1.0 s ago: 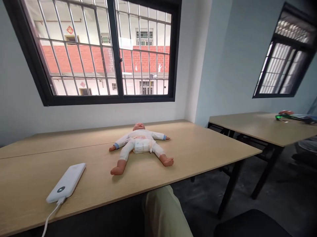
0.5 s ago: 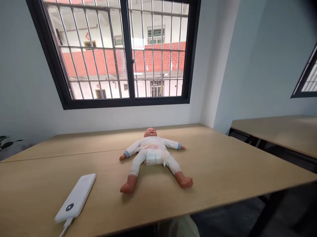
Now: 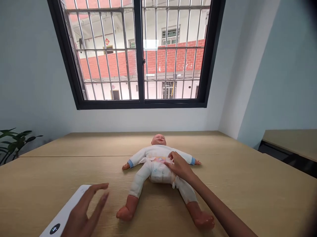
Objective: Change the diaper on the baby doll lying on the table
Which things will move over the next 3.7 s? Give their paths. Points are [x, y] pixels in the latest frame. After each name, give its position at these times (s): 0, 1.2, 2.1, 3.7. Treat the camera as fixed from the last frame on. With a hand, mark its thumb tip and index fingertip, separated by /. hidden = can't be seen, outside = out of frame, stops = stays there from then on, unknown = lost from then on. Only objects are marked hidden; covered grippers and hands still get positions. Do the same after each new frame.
baby doll in white outfit: [159, 153] [159, 153] [159, 153] [160, 165]
white diaper with orange band: [160, 169] [162, 169] [162, 172] [165, 230]
left hand: [107, 197]/[107, 190] [145, 155]/[145, 159] [156, 171]/[155, 157] [151, 166]/[154, 168]
right hand: [167, 162]/[170, 160] [181, 156]/[182, 159] [167, 169]/[166, 162] [170, 165]/[171, 171]

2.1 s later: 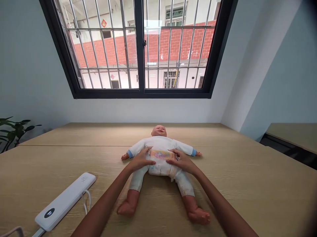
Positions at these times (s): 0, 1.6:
baby doll in white outfit: [160, 145] [160, 156]
white diaper with orange band: [161, 163] [163, 217]
left hand: [156, 162]/[154, 147] [150, 157]/[153, 158]
right hand: [167, 160]/[166, 152] [170, 156]/[171, 162]

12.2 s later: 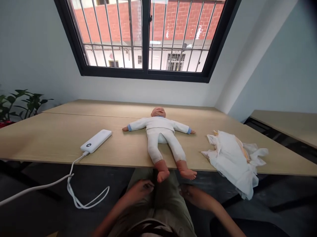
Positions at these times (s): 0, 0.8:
left hand: [154, 186]/[154, 188] [135, 143]/[133, 147]

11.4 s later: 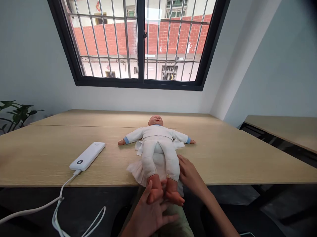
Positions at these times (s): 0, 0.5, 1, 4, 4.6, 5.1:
white diaper with orange band: [158, 165] [158, 165] [158, 165] [162, 144] stops
left hand: [150, 182]/[169, 185] [142, 191]/[136, 188] [131, 172]/[143, 165] [172, 156]/[172, 145] [174, 159]/[173, 145] [173, 156]/[171, 144]
right hand: [179, 167]/[173, 158] [171, 192]/[165, 180] [172, 178]/[162, 175] [179, 140]/[181, 142] [179, 135]/[180, 132] [174, 142]/[174, 137]

